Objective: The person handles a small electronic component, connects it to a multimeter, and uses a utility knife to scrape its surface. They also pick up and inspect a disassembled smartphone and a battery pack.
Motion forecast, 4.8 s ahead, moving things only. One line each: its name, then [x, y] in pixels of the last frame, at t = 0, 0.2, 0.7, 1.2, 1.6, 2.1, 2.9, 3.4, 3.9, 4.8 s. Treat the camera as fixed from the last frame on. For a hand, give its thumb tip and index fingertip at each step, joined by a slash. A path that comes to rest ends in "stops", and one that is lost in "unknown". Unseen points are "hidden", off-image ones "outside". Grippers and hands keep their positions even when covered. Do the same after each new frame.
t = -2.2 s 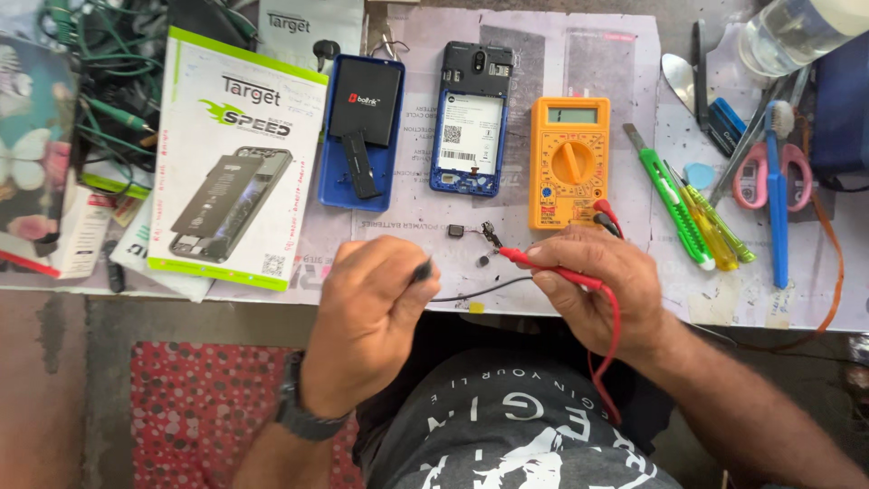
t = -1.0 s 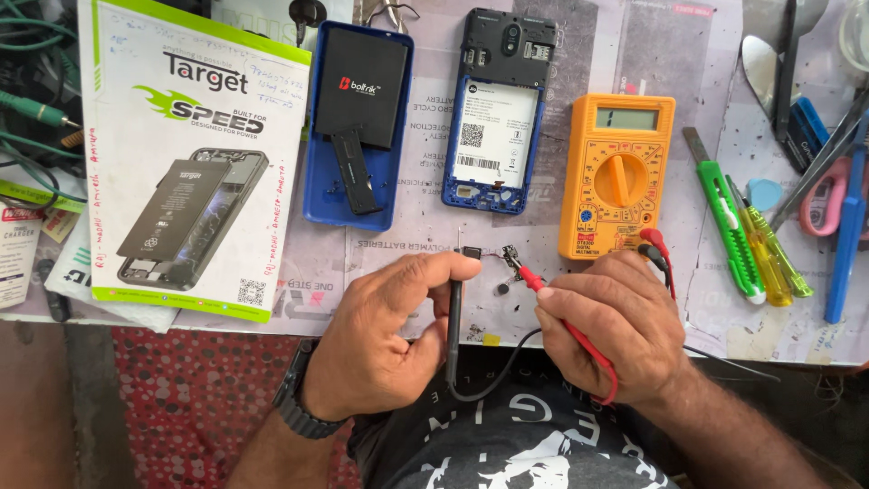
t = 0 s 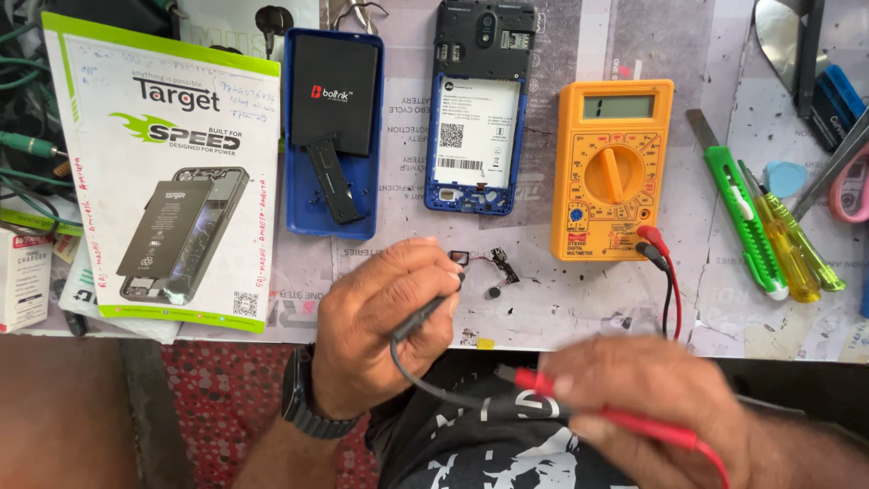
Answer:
black multimeter probe: [424, 314] [427, 308] [431, 311] [434, 311] [432, 312] [437, 312] [466, 314] [468, 310] [467, 309] [453, 296]
red multimeter probe: [597, 410] [579, 330] [551, 334] [554, 333] [555, 332] [560, 331] [568, 323] [567, 319] [566, 319] [561, 314]
right hand: [580, 418]/[574, 388] [550, 335]/[556, 307] [526, 321]/[535, 298] [527, 322]/[538, 297] [527, 322]/[540, 296] [530, 317]/[540, 296] [532, 311]/[543, 295] stops

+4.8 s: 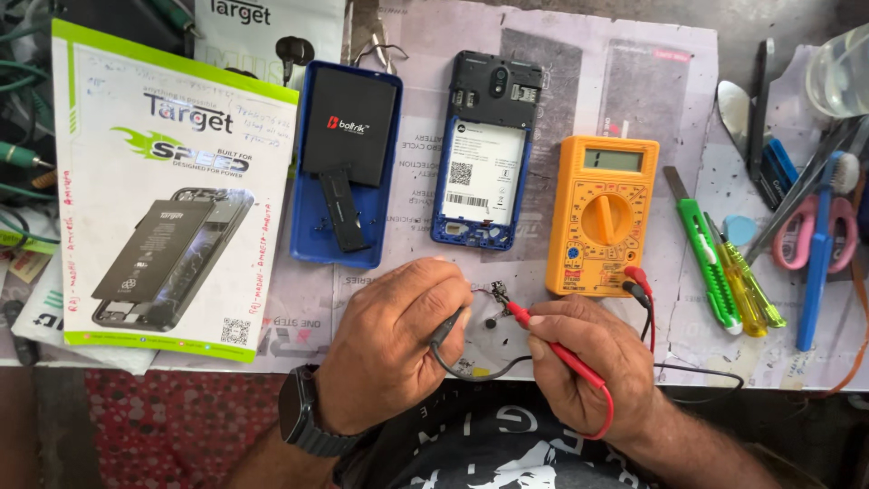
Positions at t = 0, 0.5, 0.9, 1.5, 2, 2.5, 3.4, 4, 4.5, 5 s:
black multimeter probe: [448, 325] [452, 330] [453, 330] [455, 329] [439, 321] [499, 361] [669, 198] stops
red multimeter probe: [551, 342] [553, 347] [555, 346] [558, 345] [548, 349] [679, 272] [652, 316] stops
green utility knife: [706, 257] [706, 257] [706, 257] [706, 257] [706, 257] [706, 257] [777, 260] outside [736, 486] [699, 463]
small black component with wired circuit board: [492, 291] [492, 291] [492, 291] [492, 291] [492, 291] [492, 291] [492, 291] [491, 308] [486, 337] [499, 381]
left hand: [471, 316]/[466, 293] [468, 321]/[464, 297] [470, 321]/[464, 295] [475, 317]/[470, 293] [480, 321]/[480, 295] [553, 395]/[617, 392] [487, 357]/[486, 317] [489, 353]/[486, 348] [499, 376]/[494, 357] [489, 398]/[502, 386]
right hand: [530, 333]/[544, 319] [525, 336]/[539, 324] [527, 337]/[540, 321] [531, 334]/[545, 318] [547, 347]/[556, 332] [707, 335]/[705, 309] [780, 239]/[795, 207] outside [623, 449]/[596, 398] [587, 426]/[591, 418]

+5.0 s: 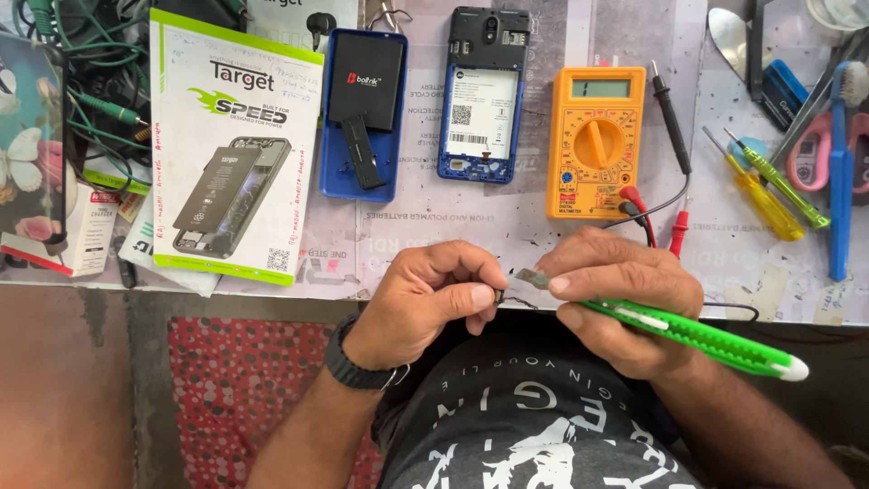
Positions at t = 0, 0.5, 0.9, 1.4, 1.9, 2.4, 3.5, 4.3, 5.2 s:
green utility knife: [668, 326] [658, 322] [648, 343] [641, 354] [705, 360] [673, 317] [648, 294] [655, 304] [655, 309]
left hand: [483, 292]/[496, 284] [491, 287]/[501, 281] [503, 293]/[509, 280] [504, 292]/[510, 274] [500, 292]/[507, 281] [494, 286]/[503, 276] stops
right hand: [565, 305]/[557, 282] [563, 300]/[563, 269] [539, 297]/[560, 280] [540, 303]/[561, 283] [613, 313]/[578, 278] [565, 304]/[560, 281] [544, 297]/[560, 284] stops

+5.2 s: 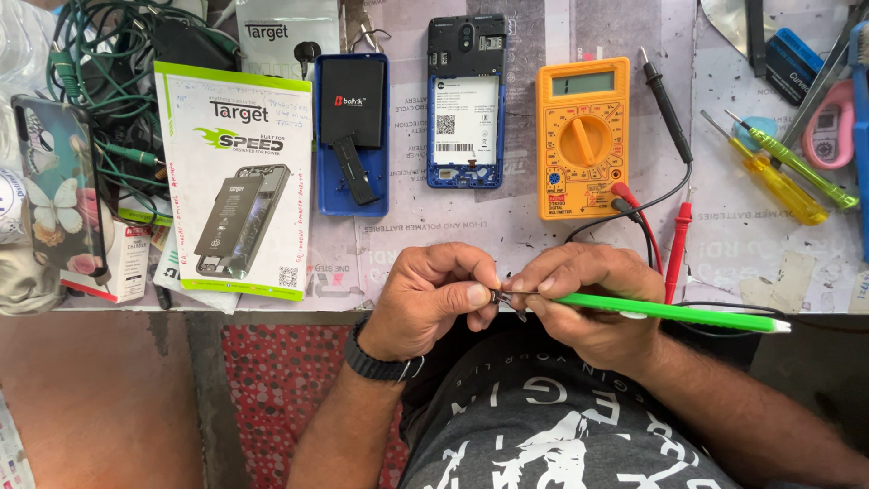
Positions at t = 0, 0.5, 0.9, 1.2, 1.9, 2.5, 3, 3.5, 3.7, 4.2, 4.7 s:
green utility knife: [652, 310] [652, 324] [649, 326] [649, 327] [654, 322] [655, 325] [657, 317] [653, 320] [651, 319] [647, 332] [650, 330]

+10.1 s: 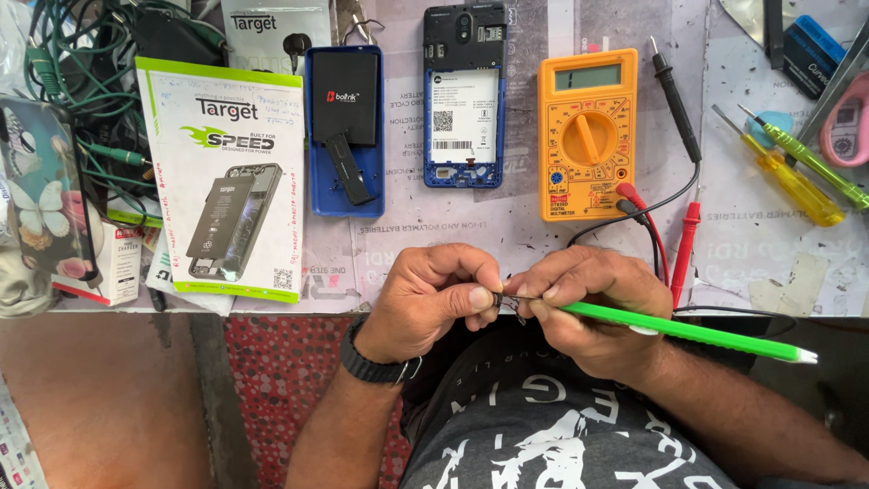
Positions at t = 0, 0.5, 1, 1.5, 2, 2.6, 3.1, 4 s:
green utility knife: [668, 327] [677, 325] [606, 357] [616, 358] [622, 361] [667, 347] [654, 342] [623, 366]
small black component with wired circuit board: [502, 300] [505, 300] [491, 287] [493, 286] [490, 287] [490, 284] [496, 278] [496, 278]
left hand: [482, 291]/[493, 282] [480, 292]/[491, 281] [467, 288]/[470, 274] [471, 284]/[474, 270] [468, 281]/[476, 269] stops
right hand: [530, 297]/[549, 293] [540, 297]/[556, 293] [506, 307]/[533, 283] [508, 294]/[534, 282] [507, 300]/[541, 284] [590, 314]/[550, 266] [537, 307]/[549, 290] [526, 303]/[550, 272]

